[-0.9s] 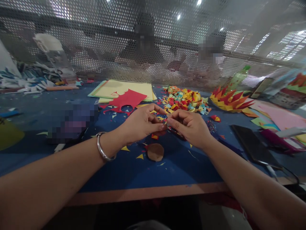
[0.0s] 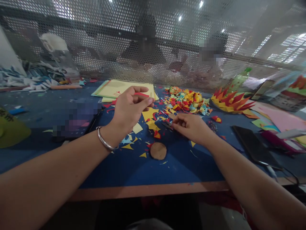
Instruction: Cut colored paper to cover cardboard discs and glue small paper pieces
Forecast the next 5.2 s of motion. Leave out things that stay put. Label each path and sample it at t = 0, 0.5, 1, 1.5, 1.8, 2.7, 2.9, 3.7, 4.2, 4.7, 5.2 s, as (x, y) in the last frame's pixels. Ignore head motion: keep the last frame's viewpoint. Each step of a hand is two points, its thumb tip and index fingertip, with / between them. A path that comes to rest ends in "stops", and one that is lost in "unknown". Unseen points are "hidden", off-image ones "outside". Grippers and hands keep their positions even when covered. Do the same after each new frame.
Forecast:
blue thin paintbrush: hidden hidden hidden hidden hidden (188, 99) (197, 93) (181, 101) (183, 101) (185, 102) (186, 107)
thin yellow stick: (154, 100) (157, 103) (157, 104) (158, 105) (159, 106) (159, 107) (158, 106) (163, 113) (165, 118) (167, 118) hidden
left hand: (155, 100)/(149, 92) (158, 105)/(155, 102) (159, 107)/(157, 104) (160, 108)/(158, 106) (161, 109)/(159, 106) (161, 110)/(159, 108) (160, 109)/(159, 108) (161, 105)/(163, 110) (166, 111)/(165, 116) (169, 110)/(166, 115) (166, 113)/(164, 118)
right hand: (172, 125)/(175, 127) (178, 123)/(178, 124) (176, 120)/(177, 122) (176, 119)/(176, 119) (176, 121)/(173, 121) (184, 106)/(187, 105) (191, 96)/(194, 95) (177, 101)/(181, 100) (178, 102)/(181, 101) (180, 102)/(183, 102) (177, 106)/(180, 110)

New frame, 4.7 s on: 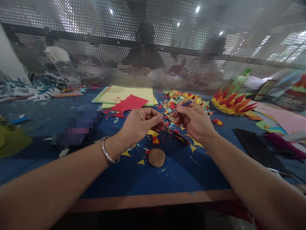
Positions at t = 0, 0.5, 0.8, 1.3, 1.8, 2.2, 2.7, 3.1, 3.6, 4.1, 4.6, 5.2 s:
blue thin paintbrush: (182, 107) (183, 112) (185, 117) (184, 119) (184, 121) (182, 121) (182, 122) (183, 122) (182, 123) (182, 121) (183, 121) (186, 116)
left hand: (166, 116)/(163, 121) (163, 119)/(162, 124) (163, 122)/(161, 129) (167, 127)/(162, 133) (165, 130)/(160, 129) (163, 132)/(159, 130) (165, 134)/(158, 127) (162, 127)/(156, 124) (163, 132)/(156, 126) (164, 131)/(157, 127) (162, 131)/(158, 126) (156, 127)/(154, 122)
right hand: (176, 108)/(180, 107) (174, 112)/(177, 116) (169, 116)/(175, 124) (168, 120)/(174, 128) (168, 122)/(174, 129) (168, 123)/(172, 130) (167, 125)/(172, 131) (168, 126)/(173, 131) (167, 127)/(173, 132) (168, 125)/(174, 130) (168, 125)/(174, 130) (175, 117)/(180, 125)

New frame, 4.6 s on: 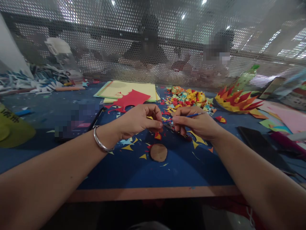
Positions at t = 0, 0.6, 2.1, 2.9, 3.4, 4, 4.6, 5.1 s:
blue thin paintbrush: (186, 117) (190, 112) (191, 110) (191, 110) (190, 112) (191, 113) (193, 115) (186, 121)
left hand: (165, 126)/(161, 121) (159, 122)/(157, 117) (159, 116)/(158, 110) (162, 116)/(159, 111) (162, 114)/(158, 108) (162, 114)/(160, 109) (156, 126)/(158, 120) (154, 123)/(157, 118)
right hand: (171, 120)/(177, 126) (178, 112)/(184, 120) (180, 109)/(185, 118) (179, 108)/(184, 119) (178, 109)/(182, 119) (178, 110)/(182, 120) (176, 117)/(183, 123) (173, 123)/(180, 129)

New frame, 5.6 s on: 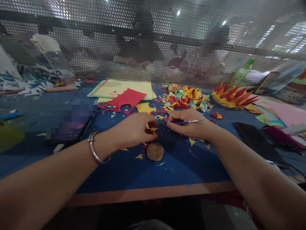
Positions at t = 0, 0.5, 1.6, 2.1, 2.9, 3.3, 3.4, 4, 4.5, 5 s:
blue thin paintbrush: (181, 123) (176, 131) (167, 149) stops
red and yellow paper flower: (155, 135) (156, 127) (161, 121) (165, 122) (166, 122) (165, 122) (165, 123) (161, 123) (158, 130) (157, 137)
left hand: (157, 136)/(155, 130) (156, 130)/(157, 124) (158, 125)/(163, 114) (164, 124)/(162, 110) (166, 121)/(161, 114) (164, 121)/(160, 115) (163, 123)/(161, 117) (160, 121)/(158, 116) (159, 127)/(158, 121) (159, 133)/(160, 126)
right hand: (168, 126)/(174, 130) (169, 130)/(172, 131) (166, 124)/(169, 124) (166, 123)/(170, 123) (167, 123)/(170, 122) (168, 124)/(170, 123) (167, 124)/(168, 123) (167, 125)/(166, 125) (165, 132)/(164, 131) (162, 138)/(158, 135)

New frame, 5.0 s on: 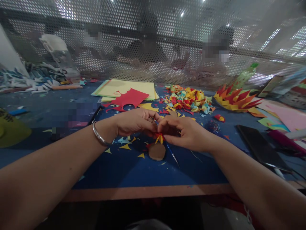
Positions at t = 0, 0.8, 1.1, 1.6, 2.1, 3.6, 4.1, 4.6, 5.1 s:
red and yellow paper flower: (159, 137) (165, 126) (168, 120) (168, 120) (167, 121) (165, 115) (166, 113) (166, 113) (163, 116)
thin yellow stick: hidden (152, 124) (148, 117) (149, 117) (156, 116) hidden hidden hidden hidden
left hand: (162, 133)/(162, 126) (162, 115)/(160, 113) (164, 120)/(161, 118) (162, 121)/(163, 119) (165, 124)/(164, 120) (165, 118)/(160, 117) (164, 115)/(160, 114) (161, 115)/(162, 115) (161, 117)/(161, 117)
right hand: (165, 138)/(160, 135) (167, 128)/(167, 125) (170, 122)/(170, 119) (170, 122)/(170, 119) (169, 123)/(169, 120) (169, 118)/(164, 117) (171, 115)/(167, 114) (171, 114)/(165, 115) (167, 115)/(161, 117)

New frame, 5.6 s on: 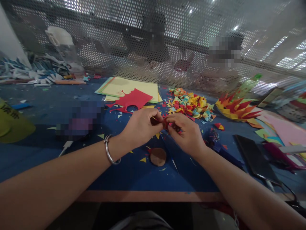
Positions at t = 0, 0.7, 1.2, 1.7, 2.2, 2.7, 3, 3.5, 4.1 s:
red and yellow paper flower: (165, 123) (169, 123) (163, 120) (165, 110) (159, 119) (158, 119) (160, 120) (160, 120) (163, 125)
thin yellow stick: (155, 119) hidden hidden (153, 107) (148, 116) (147, 116) (150, 118) (150, 120) (154, 123)
dark blue glue gun: (224, 151) (224, 151) (224, 151) (224, 151) (224, 151) (224, 151) (224, 151) (230, 146) hidden
left hand: (163, 125)/(163, 125) (163, 122)/(166, 124) (158, 121)/(161, 121) (158, 113)/(158, 113) (156, 121)/(155, 119) (155, 121)/(153, 119) (157, 122)/(155, 121) (158, 123)/(156, 122) (160, 126)/(157, 126)
right hand: (169, 125)/(165, 125) (173, 124)/(167, 124) (174, 121)/(169, 119) (175, 127)/(176, 131) (170, 145)/(165, 148) (199, 135)/(195, 133) (221, 149)/(221, 142) (225, 147)/(225, 144) unknown

